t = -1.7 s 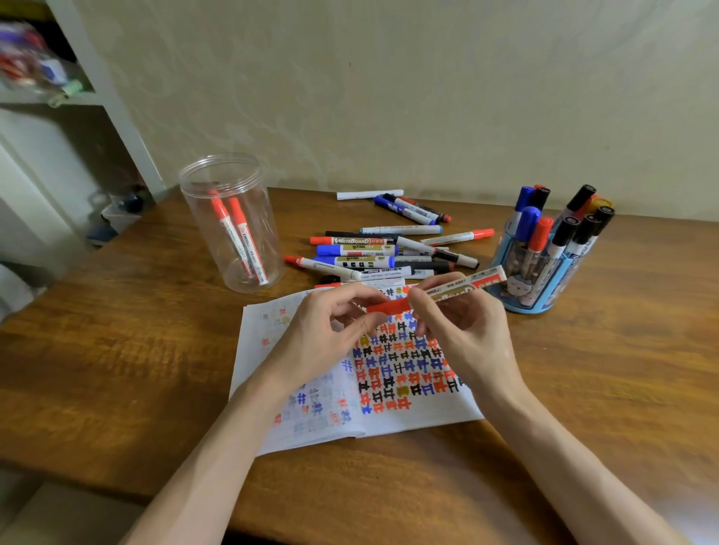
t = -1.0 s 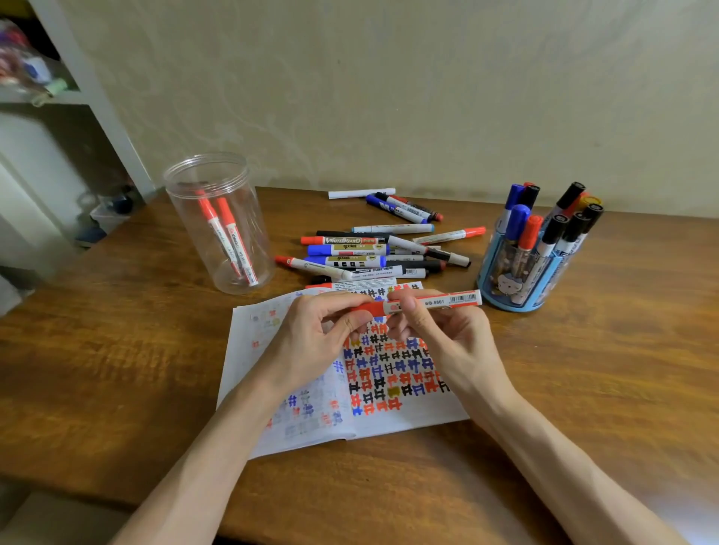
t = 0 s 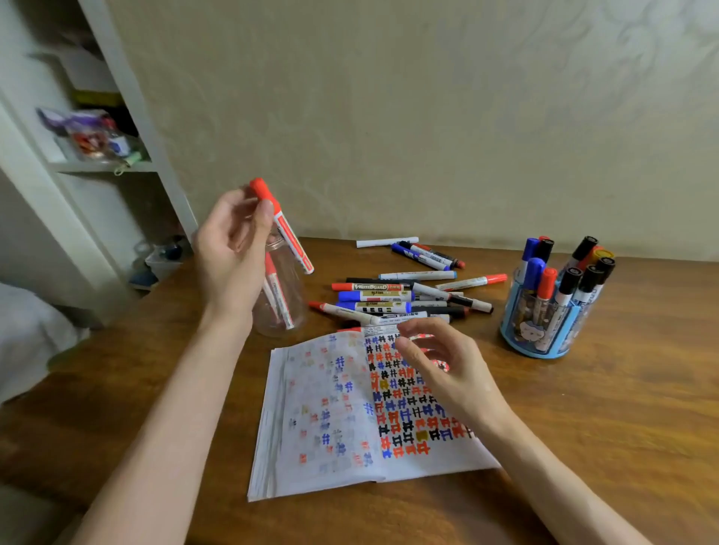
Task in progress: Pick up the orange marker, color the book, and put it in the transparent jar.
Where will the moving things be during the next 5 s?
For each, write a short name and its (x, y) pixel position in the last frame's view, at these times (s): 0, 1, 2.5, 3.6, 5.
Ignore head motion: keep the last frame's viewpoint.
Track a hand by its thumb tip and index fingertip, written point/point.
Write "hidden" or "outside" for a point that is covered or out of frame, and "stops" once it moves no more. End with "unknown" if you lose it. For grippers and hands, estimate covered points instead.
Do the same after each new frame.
orange marker with printed label: (283, 227) (281, 294) stops
orange marker with white barrel: (346, 312) (346, 312) (413, 307) (446, 334) (493, 388)
left hand: (268, 202)/(265, 193) (256, 233)/(250, 224) (400, 283)/(395, 269) (424, 361)/(423, 351) (417, 396)/(417, 374)
right hand: (399, 341)/(398, 328) (385, 331)/(383, 323) (406, 337)/(413, 306) (468, 306)/(480, 310) (452, 408)/(454, 407)

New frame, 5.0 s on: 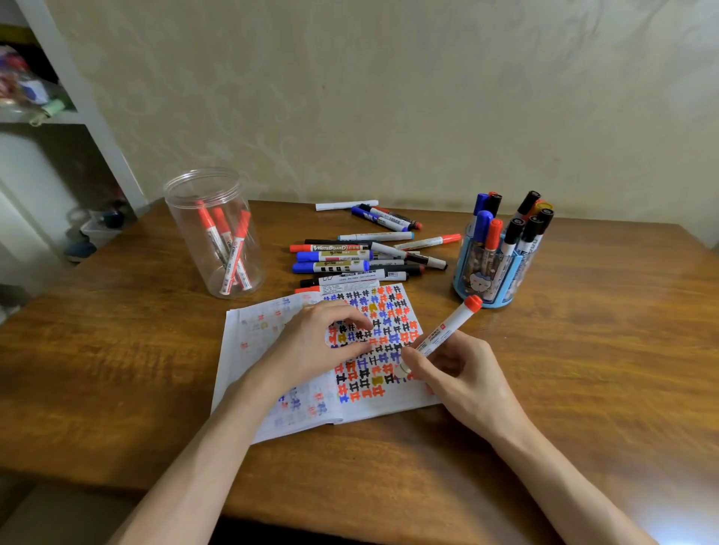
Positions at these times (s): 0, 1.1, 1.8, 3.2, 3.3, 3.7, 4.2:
orange marker with white barrel: (443, 333) (433, 343) (440, 339) (366, 275) (371, 275) (375, 262) (318, 235)
left hand: (373, 345)/(373, 325) (371, 345)/(371, 328) (369, 345)/(371, 327) (341, 290)/(350, 275) (343, 290)/(351, 275) (349, 289)/(358, 279) (322, 249)/(323, 243)
right hand: (404, 350)/(406, 350) (396, 368)/(403, 367) (402, 360)/(406, 363) (346, 303)/(378, 236) (348, 303)/(380, 241) (352, 307)/(398, 217) (350, 298)/(394, 213)

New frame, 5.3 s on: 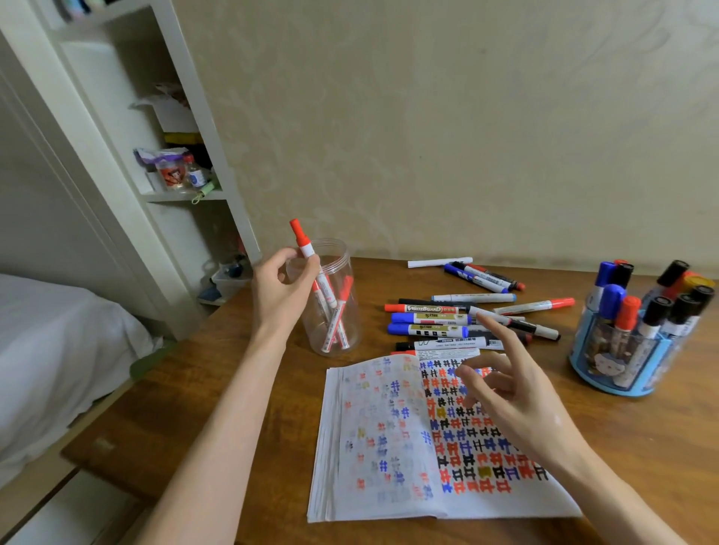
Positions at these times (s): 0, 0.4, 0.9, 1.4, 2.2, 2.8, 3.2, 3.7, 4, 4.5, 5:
orange marker with white barrel: (313, 264) (316, 277) (323, 317) stops
orange whiteboard marker: (442, 354) (442, 354) (442, 354) (442, 354) (447, 354) (497, 366) (530, 376) (564, 388) (568, 393) (558, 396) (567, 398)
orange marker cap: (403, 353) (403, 353) (403, 353) (403, 353) (417, 354) (454, 369) (484, 383) (505, 395) (509, 401) (505, 407) (512, 410)
left hand: (315, 257)/(310, 256) (316, 260)/(312, 259) (316, 261)/(316, 258) (398, 302)/(397, 288) (435, 354)/(428, 343) (481, 375)/(478, 356) (494, 391)/(492, 370) (500, 398)/(509, 389) (509, 407)/(518, 405) (525, 422)/(521, 407) (519, 414)/(525, 433)
right hand: (460, 371)/(481, 307) (461, 371)/(478, 310) (462, 370)/(479, 311) (485, 364)/(486, 326) (491, 368)/(488, 344) (491, 357)/(490, 384) (510, 364)/(506, 388) (532, 380)/(527, 392) (534, 394)/(530, 398) (531, 382)/(524, 407) (532, 392)/(524, 409)

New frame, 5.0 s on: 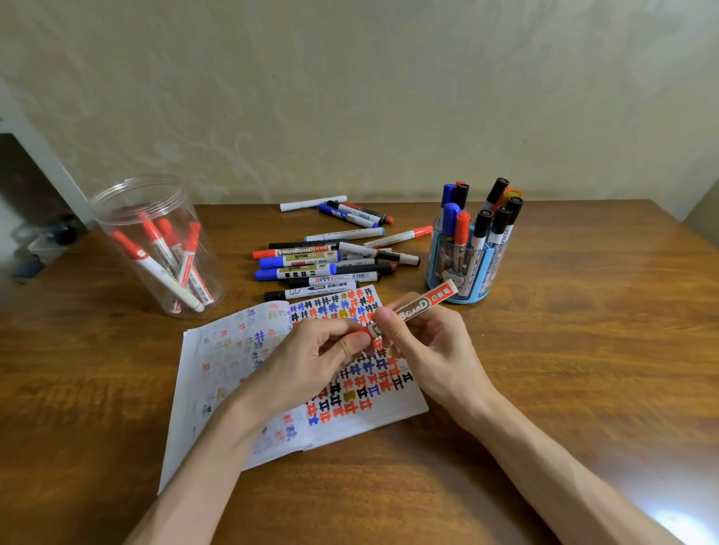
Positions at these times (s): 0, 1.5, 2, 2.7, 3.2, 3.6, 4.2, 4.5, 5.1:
orange whiteboard marker: (407, 311) (406, 314) (418, 314) (418, 355) (415, 359) (418, 357) (419, 355) (417, 316) (355, 269)
orange marker cap: (363, 333) (361, 333) (330, 329) (337, 349) (337, 349) (336, 349) (336, 350) (321, 351) (299, 326)
open notebook: (295, 376) (295, 376) (295, 376) (295, 376) (295, 376) (295, 376) (295, 376) (281, 376) (249, 374)
left hand: (371, 335)/(377, 352) (368, 339)/(375, 341) (338, 336)/(347, 327) (356, 357)/(357, 340) (354, 357)/(355, 341) (354, 358)/(355, 340) (352, 361)/(353, 341) (337, 360)/(339, 341) (313, 331)/(311, 316)
right hand: (381, 312)/(375, 330) (384, 309)/(378, 328) (388, 317)/(388, 326) (384, 365)/(387, 373) (379, 370)/(385, 376) (381, 368)/(385, 374) (384, 367)/(389, 372) (384, 321)/(387, 326) (324, 267)/(326, 271)

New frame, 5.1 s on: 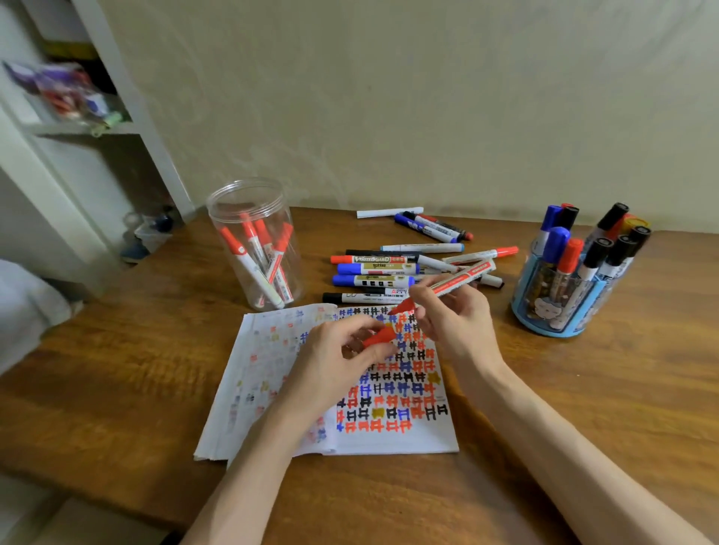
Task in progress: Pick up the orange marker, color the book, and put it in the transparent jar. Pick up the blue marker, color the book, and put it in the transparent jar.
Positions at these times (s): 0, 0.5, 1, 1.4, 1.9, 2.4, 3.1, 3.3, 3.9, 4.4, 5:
orange whiteboard marker: (444, 287) (423, 305) (417, 307) (417, 309) (417, 310) (409, 307) (241, 139) (232, 136) (272, 243) stops
orange marker cap: (379, 337) (378, 328) (370, 322) (372, 322) (369, 322) (364, 319) (217, 88) (209, 97) (269, 229) stops
blue marker: (373, 281) (373, 281) (373, 281) (373, 281) (373, 281) (373, 281) (373, 281) (373, 281) (373, 281) (373, 281) (390, 279)
left hand: (395, 345)/(391, 329) (388, 337)/(386, 321) (379, 330)/(380, 310) (377, 329)/(381, 307) (375, 330)/(381, 305) (378, 326)/(383, 308) (234, 121)/(233, 113) (231, 125)/(211, 99) (248, 191)/(250, 178) (346, 287)/(355, 274) (358, 306)/(358, 282)
right hand: (413, 281)/(413, 285) (393, 309)/(393, 308) (408, 298)/(398, 329) (407, 298)/(397, 331) (405, 303)/(397, 335) (405, 303)/(388, 314) (394, 295)/(391, 275) (388, 304)/(386, 284) (395, 307)/(391, 289) (403, 285)/(417, 264) (419, 271)/(426, 261)

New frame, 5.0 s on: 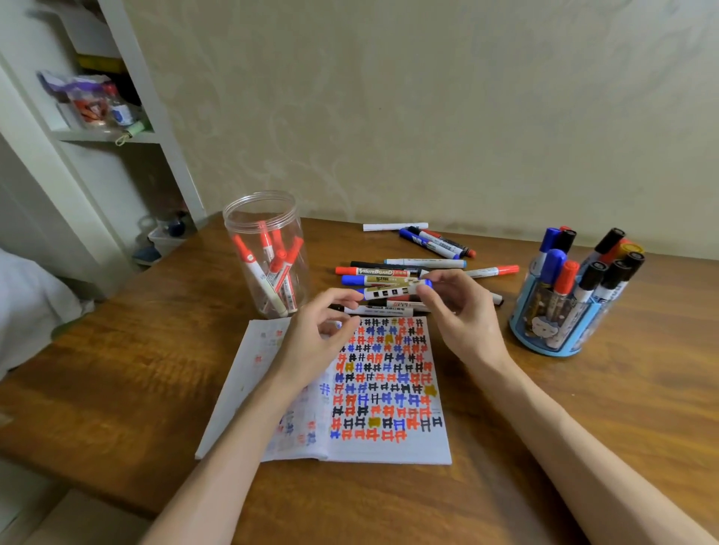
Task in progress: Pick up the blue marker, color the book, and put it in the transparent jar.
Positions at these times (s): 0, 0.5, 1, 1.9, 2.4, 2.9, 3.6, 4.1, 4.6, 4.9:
blue marker: (391, 292) (435, 319) (445, 331) (446, 337) (441, 340) (444, 341) (452, 340) (460, 357) (457, 352) (454, 354)
left hand: (359, 317)/(360, 293) (402, 335)/(403, 317) (402, 350)/(397, 373) (418, 417)/(412, 344) (400, 359)/(402, 372) (412, 362)/(414, 358) (420, 364)/(424, 361) (421, 376)/(427, 379) (420, 369)/(426, 378) (424, 375)/(425, 376)
right hand: (419, 285)/(427, 276) (437, 311)/(429, 320) (426, 328)/(420, 337) (429, 321)/(428, 341) (420, 338)/(417, 356) (422, 328)/(419, 352) (427, 319)/(429, 356) (433, 344)/(432, 364) (431, 342)/(425, 352) (427, 339)/(425, 366)

